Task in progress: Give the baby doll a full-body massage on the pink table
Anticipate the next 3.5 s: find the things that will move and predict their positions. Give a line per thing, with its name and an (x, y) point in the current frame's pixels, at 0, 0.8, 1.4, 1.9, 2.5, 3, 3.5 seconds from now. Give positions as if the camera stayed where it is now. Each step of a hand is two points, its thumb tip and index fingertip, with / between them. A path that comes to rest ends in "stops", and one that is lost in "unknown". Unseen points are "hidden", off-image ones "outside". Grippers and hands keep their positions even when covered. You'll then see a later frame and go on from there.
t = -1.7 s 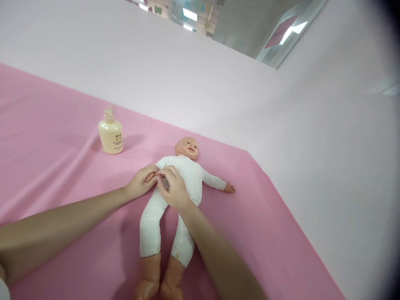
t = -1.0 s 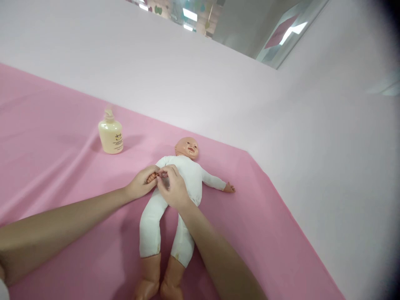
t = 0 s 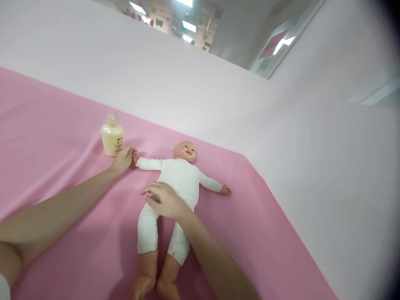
baby doll in white outfit: (176, 192) (175, 192) (185, 195) stops
left hand: (132, 150)/(135, 152) (151, 165)/(155, 168) (151, 264)/(189, 224) (168, 267)/(192, 207) (163, 286)/(188, 217) (168, 284)/(177, 232) (174, 243)/(173, 234)
right hand: (147, 197)/(141, 197) (134, 295)/(133, 293) (154, 284)/(145, 279) (164, 259)/(153, 237) (159, 254)/(155, 240) (170, 245)/(158, 236) (179, 235)/(164, 240)

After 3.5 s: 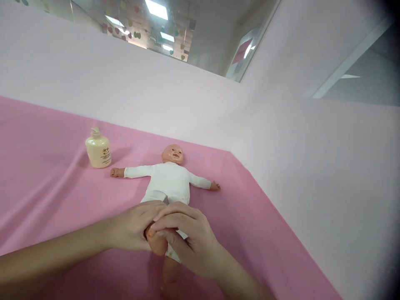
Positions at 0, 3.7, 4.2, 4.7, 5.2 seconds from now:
right hand: (165, 225)/(151, 231) (143, 255)/(141, 239) (145, 252)/(142, 242) (127, 289)/(130, 238) (128, 281)/(132, 233)

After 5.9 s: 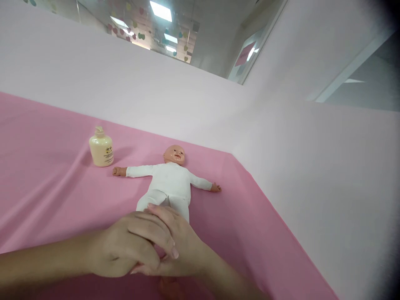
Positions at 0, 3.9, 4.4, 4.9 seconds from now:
right hand: (131, 269)/(138, 219) (171, 284)/(168, 280) (160, 284)/(165, 277) (161, 277)/(163, 264)

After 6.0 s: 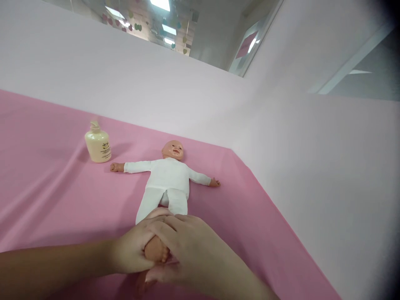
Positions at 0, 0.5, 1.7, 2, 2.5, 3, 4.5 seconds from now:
left hand: (168, 265)/(179, 238) (173, 259)/(186, 227) (167, 279)/(178, 253) (157, 263)/(177, 257) unknown
right hand: (143, 277)/(146, 240) (145, 281)/(157, 261) (146, 251)/(150, 248) (151, 249)/(154, 250) (150, 247)/(149, 253) (144, 263)/(149, 247) unknown

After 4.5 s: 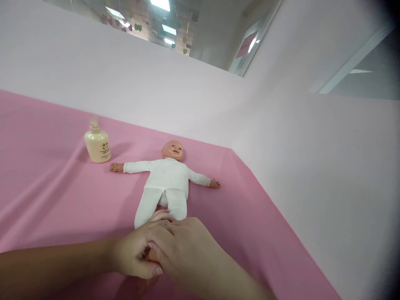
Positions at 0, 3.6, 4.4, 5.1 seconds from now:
left hand: (162, 271)/(176, 255) (155, 233)/(172, 219) (159, 249)/(181, 241) (156, 246)/(169, 244)

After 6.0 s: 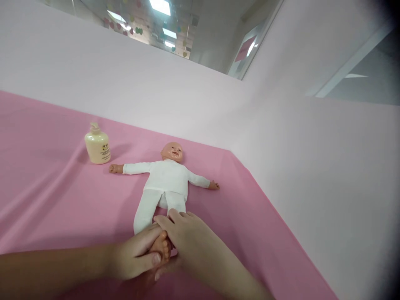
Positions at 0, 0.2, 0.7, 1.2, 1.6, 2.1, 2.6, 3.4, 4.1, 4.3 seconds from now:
left hand: (163, 255)/(175, 250) (162, 254)/(177, 245) (159, 243)/(167, 249) (159, 245)/(168, 245) (155, 237)/(165, 241) (164, 256)/(180, 239) outside/(168, 299) outside outside outside
right hand: (159, 259)/(161, 233) (158, 257)/(161, 231) (155, 255)/(151, 209) (158, 242)/(150, 215) (147, 254)/(149, 207) outside/(155, 227) (162, 299)/(156, 245) (176, 192)/(183, 182) (178, 187)/(184, 175) (178, 187)/(184, 175)

